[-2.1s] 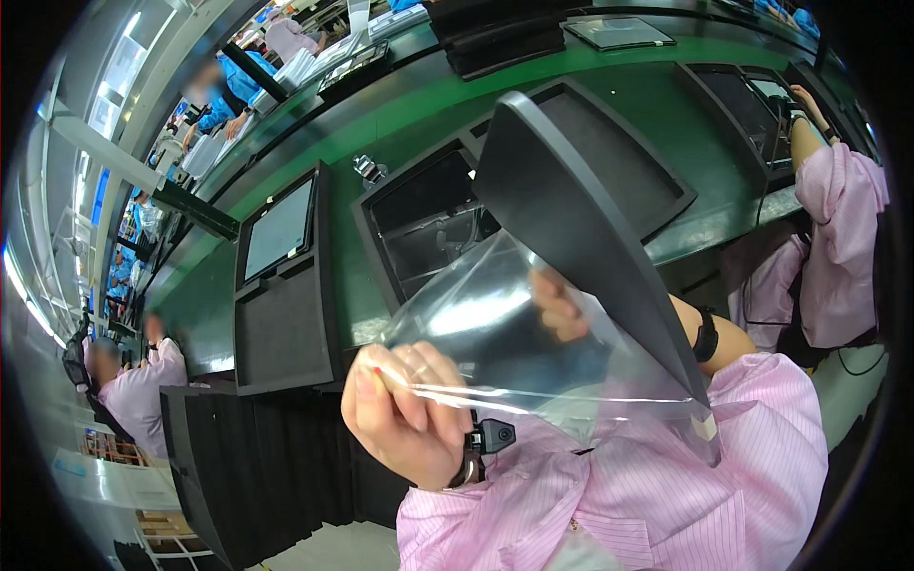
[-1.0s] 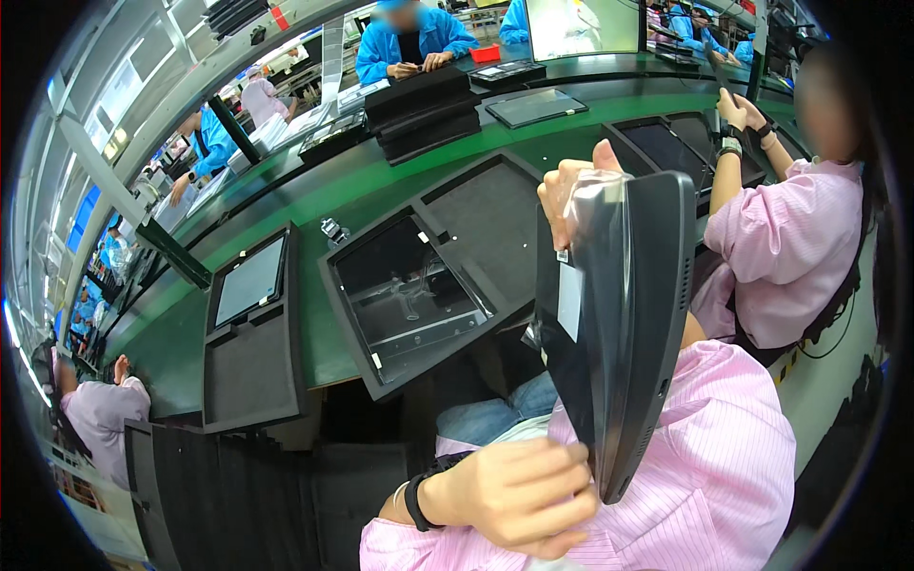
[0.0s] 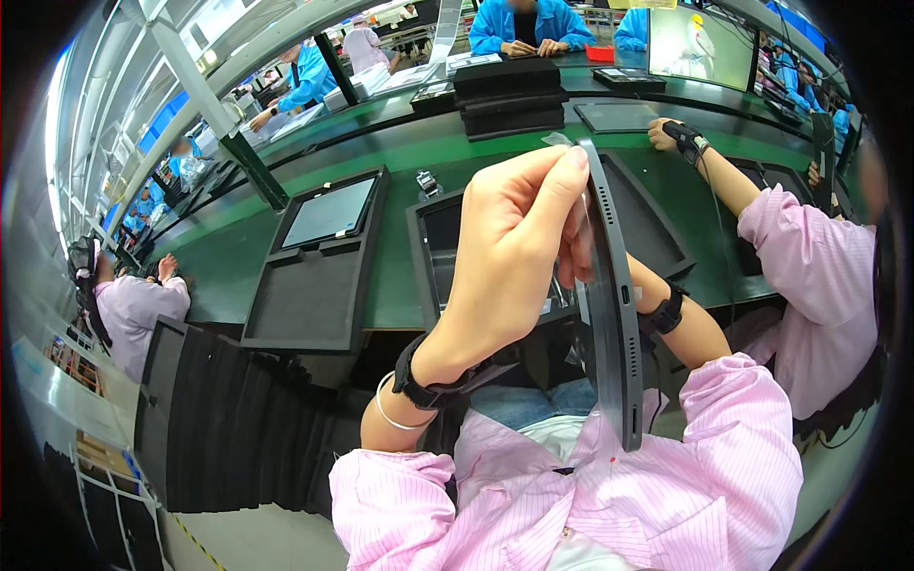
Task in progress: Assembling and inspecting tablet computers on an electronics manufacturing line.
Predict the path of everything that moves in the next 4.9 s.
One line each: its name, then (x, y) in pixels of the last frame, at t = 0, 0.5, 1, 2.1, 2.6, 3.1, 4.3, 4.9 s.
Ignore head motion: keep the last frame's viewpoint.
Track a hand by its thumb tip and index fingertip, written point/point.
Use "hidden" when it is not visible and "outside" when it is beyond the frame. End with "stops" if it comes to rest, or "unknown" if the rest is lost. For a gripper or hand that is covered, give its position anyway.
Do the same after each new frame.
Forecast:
dark gray tablet with loose clear film: (611, 293) (612, 297) (617, 302) (564, 269) (417, 379) (378, 423) (390, 535) (379, 472)
tablet with lit screen: (620, 117) (620, 117) (620, 117) (620, 117) (620, 117) (536, 106) (301, 284) (297, 300)
left hand: (577, 157)/(589, 212) (582, 160)/(588, 222) (569, 141)/(557, 225) (529, 335)/(496, 293) (234, 446)/(281, 408) (241, 485)/(279, 460) outside (288, 557)/(303, 534)
right hand: (574, 157)/(544, 212) (566, 161)/(536, 210) (560, 167)/(524, 221) (624, 180)/(620, 212) (560, 106)/(558, 95) (575, 137)/(570, 117) (314, 298)/(315, 294) outside

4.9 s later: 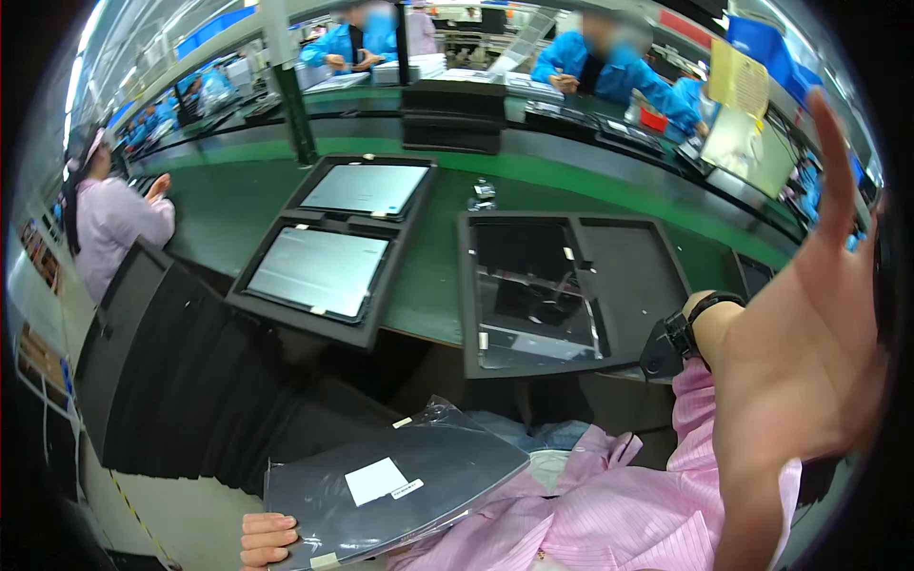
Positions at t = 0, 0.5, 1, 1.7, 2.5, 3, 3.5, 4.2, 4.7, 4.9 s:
dark gray tablet with loose clear film: (388, 488) (453, 486) (476, 400) (592, 354) (639, 321) (629, 329) (622, 320) (542, 370) (507, 380) (506, 375)
left hand: outside/(289, 548) (238, 520)/(311, 519) (196, 424)/(293, 429) (330, 183)/(418, 234) (580, 117)/(601, 194) (570, 102)/(596, 174) (536, 102)/(575, 162) (405, 197)/(435, 202) (355, 250)/(368, 231) (355, 243)/(369, 228)

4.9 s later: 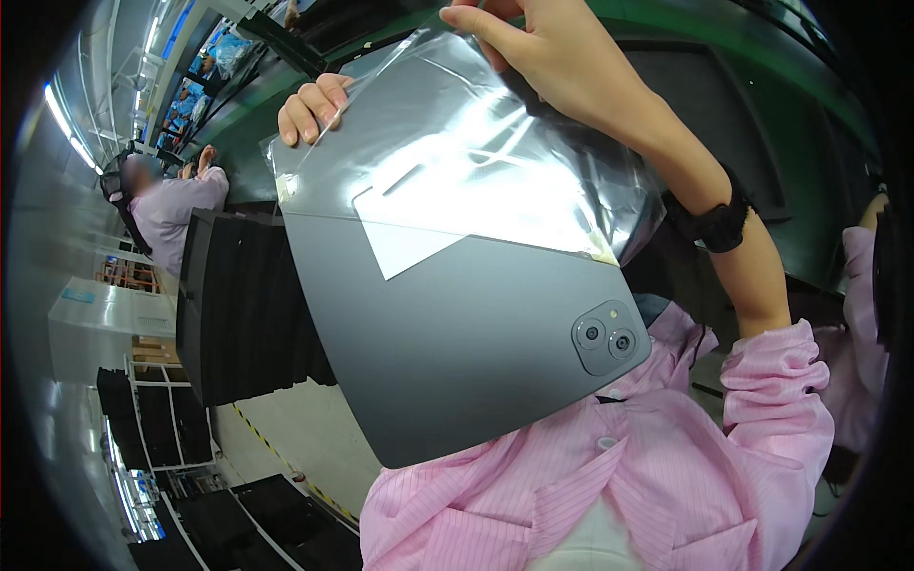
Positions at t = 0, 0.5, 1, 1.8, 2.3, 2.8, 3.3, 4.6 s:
dark gray tablet with loose clear film: (457, 250) (436, 207) (503, 163) (539, 190) (590, 168) (520, 190) (475, 261) (451, 257)
left hand: (292, 156)/(288, 142) (249, 111)/(294, 111) (248, 37)/(344, 56) outside/(412, 33) outside/(461, 19) (290, 47)/(362, 54) (290, 153)/(326, 172) (302, 150)/(327, 161)
right hand: (461, 10)/(478, 19) (620, 323)/(644, 323) (584, 362)/(650, 261) (533, 137)/(597, 178) (568, 132)/(630, 159) (649, 390)/(633, 258) (650, 359)/(651, 324) (546, 283)/(502, 189)

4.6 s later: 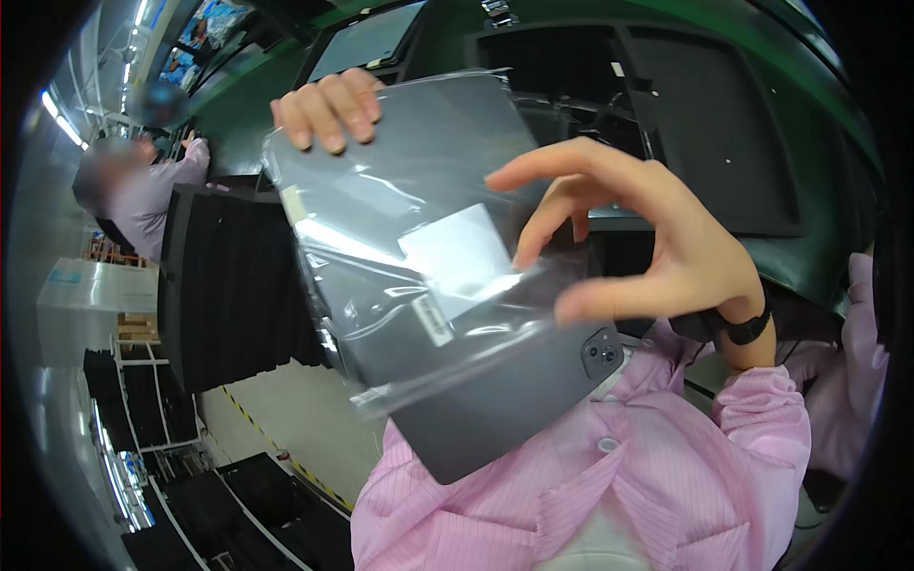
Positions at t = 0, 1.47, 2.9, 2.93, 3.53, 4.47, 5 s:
dark gray tablet with loose clear film: (450, 271) (446, 251) (464, 229) (454, 221) (458, 231) (446, 228) (471, 275)
left hand: (274, 133)/(302, 146) (292, 128)/(292, 105) (312, 18)/(353, 44) (308, 25)/(344, 49) (306, 112)/(319, 115) (317, 158)/(333, 160) (337, 129)/(360, 135)
right hand: (564, 312)/(520, 194) (466, 50)/(477, 67) (573, 407)/(600, 333) (580, 399)/(612, 330) (665, 300)/(625, 204) (687, 325)/(603, 239) (541, 213)/(540, 187)

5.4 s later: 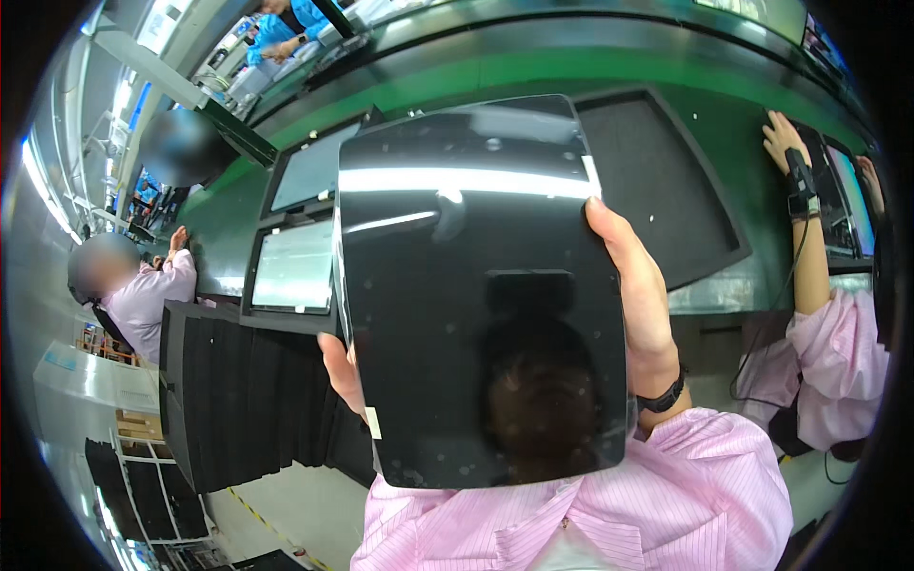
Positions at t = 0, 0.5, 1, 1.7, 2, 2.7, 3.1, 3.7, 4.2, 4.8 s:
dark gray tablet with loose clear film: (483, 293) (498, 305) (494, 340) (492, 401) (507, 436) (670, 174) (646, 183) (637, 186) stops
left hand: (314, 334)/(373, 287) (373, 389)/(413, 332) (399, 354)/(405, 317) (411, 396)/(415, 393) (423, 424)/(428, 404) (414, 257)/(439, 223) (509, 144)/(486, 106) (528, 134)/(495, 110) stops
right hand: (603, 209)/(566, 200) (590, 257)/(567, 278) (591, 325)/(558, 314) (527, 436)/(521, 423) (523, 431)/(529, 433) (693, 127)/(702, 87) (664, 143)/(668, 112) (642, 234)/(631, 190) (624, 245)/(610, 213) (639, 247)/(630, 209)

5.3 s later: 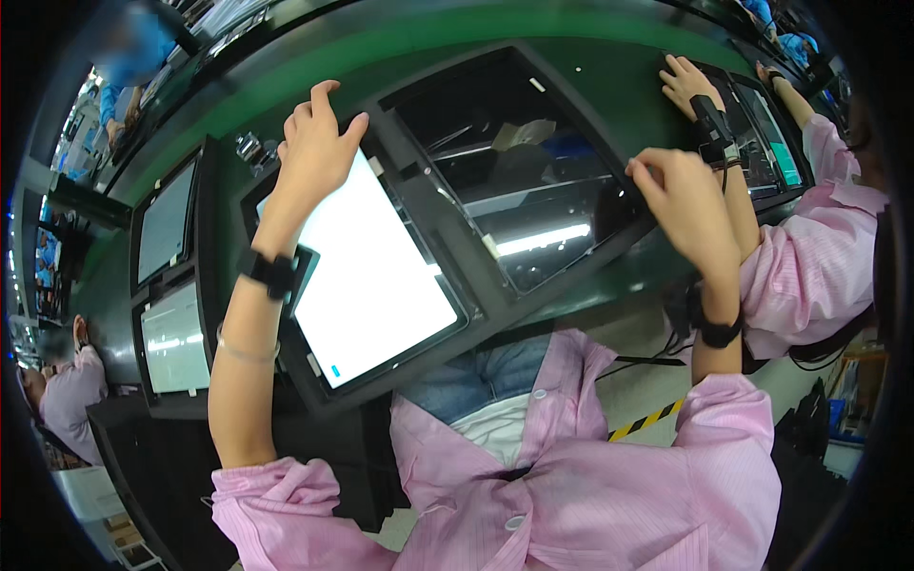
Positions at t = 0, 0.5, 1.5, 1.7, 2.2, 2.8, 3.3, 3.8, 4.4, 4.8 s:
left hand: (364, 122)/(338, 98) (524, 130)/(545, 95) (496, 71)/(519, 56) (468, 49)/(494, 21) (263, 337)/(259, 297) (272, 316)/(245, 275) (277, 313)/(251, 275) (274, 312)/(250, 276) stops
right hand: (640, 161)/(643, 166) (619, 190)/(621, 174) (614, 188)/(620, 174) (613, 184)/(619, 170) (571, 230)/(545, 203) (389, 164)/(379, 155) (361, 135)/(363, 130) (489, 330)/(462, 319) (339, 333)/(311, 332) (274, 189)/(282, 177)

